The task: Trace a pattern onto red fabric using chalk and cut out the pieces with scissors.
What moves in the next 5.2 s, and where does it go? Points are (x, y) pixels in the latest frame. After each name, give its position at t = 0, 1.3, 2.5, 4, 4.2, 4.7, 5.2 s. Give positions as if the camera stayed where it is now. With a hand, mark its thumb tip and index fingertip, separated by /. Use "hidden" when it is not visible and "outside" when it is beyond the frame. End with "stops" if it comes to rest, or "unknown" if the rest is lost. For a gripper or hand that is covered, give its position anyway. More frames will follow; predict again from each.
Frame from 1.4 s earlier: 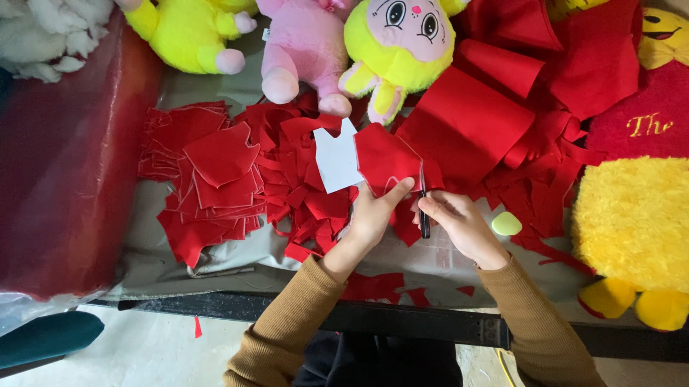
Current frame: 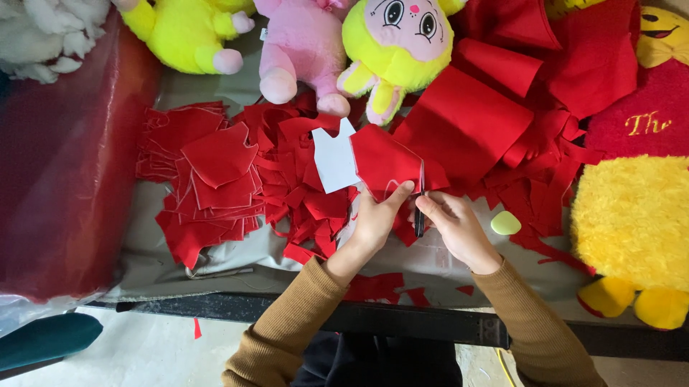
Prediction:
left hand: (415, 183)/(408, 178) (418, 183)/(407, 173) (413, 185)/(397, 167) (417, 189)/(395, 167) (417, 190)/(393, 167) (416, 192)/(399, 175) (415, 191)/(400, 176)

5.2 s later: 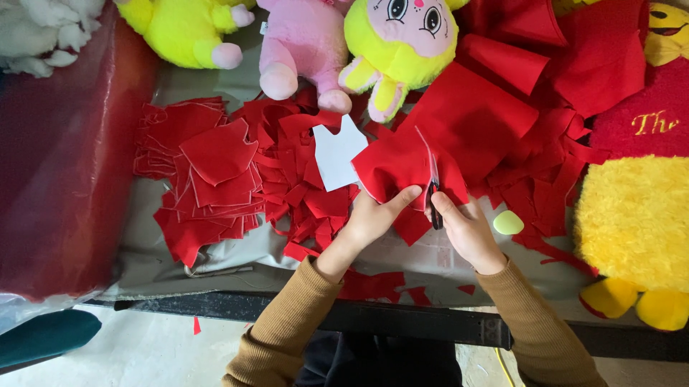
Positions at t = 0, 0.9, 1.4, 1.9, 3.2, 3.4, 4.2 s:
chalk-marked red fabric piece: (395, 168) (397, 169) (401, 172) (408, 170) (376, 157) (381, 166) (402, 186)
left hand: (418, 189)/(403, 174) (418, 193)/(406, 178) (415, 201)/(405, 187) (429, 187)/(415, 163) (388, 157)/(385, 153) (397, 170)/(393, 161) (418, 187)/(409, 171)
right hand: (437, 197)/(426, 205) (437, 191)/(430, 200) (442, 189)/(439, 194) (444, 192)/(444, 206) (446, 192)/(424, 202) (438, 193)/(419, 208) (436, 196)/(423, 210)

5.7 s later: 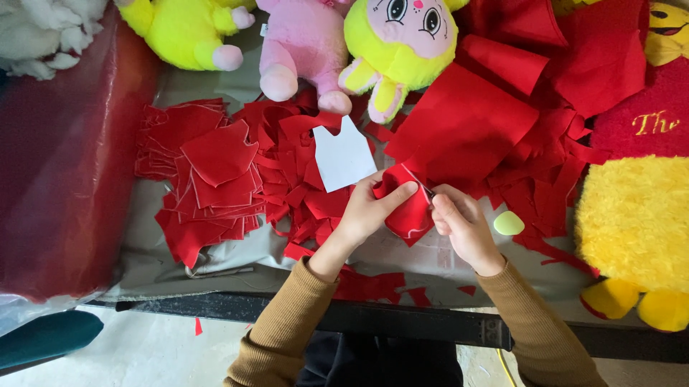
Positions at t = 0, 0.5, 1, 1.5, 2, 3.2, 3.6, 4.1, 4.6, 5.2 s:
black-handled scissors: (428, 192) (429, 192) (429, 192) (429, 191) (429, 191) (475, 181) (463, 173) (428, 190) (426, 189) (441, 181)
chalk-marked red fabric piece: (405, 201) (406, 201) (407, 206) (408, 207) (408, 208) (408, 223) (403, 211) (397, 209) (402, 218) (403, 215)
left hand: (419, 187)/(414, 181) (420, 187)/(415, 180) (420, 188)/(419, 186) (422, 188)/(420, 188) (422, 191)/(420, 190) (430, 203)/(431, 202) (422, 191)/(426, 181) (416, 183)/(413, 183) (424, 195)/(423, 195) (422, 189)/(422, 186)
right hand: (437, 197)/(425, 207) (439, 196)/(429, 209) (437, 198)/(429, 211) (439, 198)/(432, 209) (440, 198)/(432, 209) (444, 192)/(463, 192) (461, 189)/(452, 203) (440, 192)/(431, 219) (436, 199)/(429, 221) (451, 190)/(437, 210)

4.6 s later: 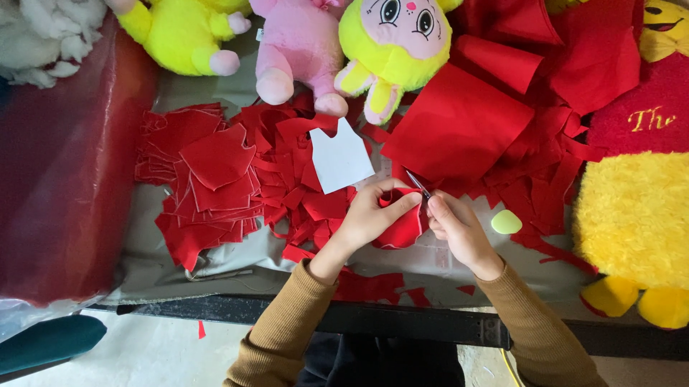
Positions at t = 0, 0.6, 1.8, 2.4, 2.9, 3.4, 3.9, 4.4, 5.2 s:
black-handled scissors: (423, 189) (438, 181) (430, 192) stops
chalk-marked red fabric piece: (399, 218) (400, 215) (403, 198) (402, 198) (401, 198) (401, 198) (401, 198) (405, 201) (411, 207)
left hand: (420, 195)/(420, 195) (418, 189)/(418, 186) (415, 189)/(405, 180) (412, 191)/(401, 181) (414, 192)/(403, 181) (415, 191)/(405, 181) (416, 191)/(406, 181) (420, 196)/(410, 184) (426, 203)/(413, 196)
right hand: (433, 198)/(427, 221) (447, 189)/(435, 209) (438, 193)/(440, 219) stops

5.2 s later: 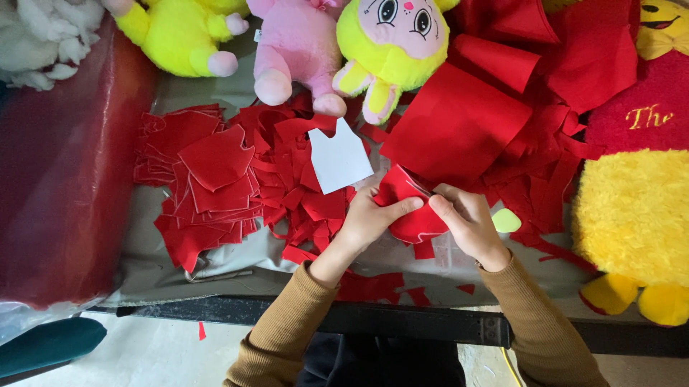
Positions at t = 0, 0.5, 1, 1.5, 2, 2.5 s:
black-handled scissors: (425, 190) (423, 190) (446, 180) (420, 189) (427, 196) (426, 198)
left hand: (424, 203)/(411, 196) (424, 203)/(412, 196) (419, 194)/(409, 187) (424, 195)/(409, 179) (418, 195)/(401, 180) (419, 196)/(403, 178)
right hand: (434, 196)/(430, 214) (434, 199)/(430, 218) (455, 183)/(446, 204) (433, 194)/(434, 217) (434, 193)/(444, 219) (434, 196)/(442, 219)

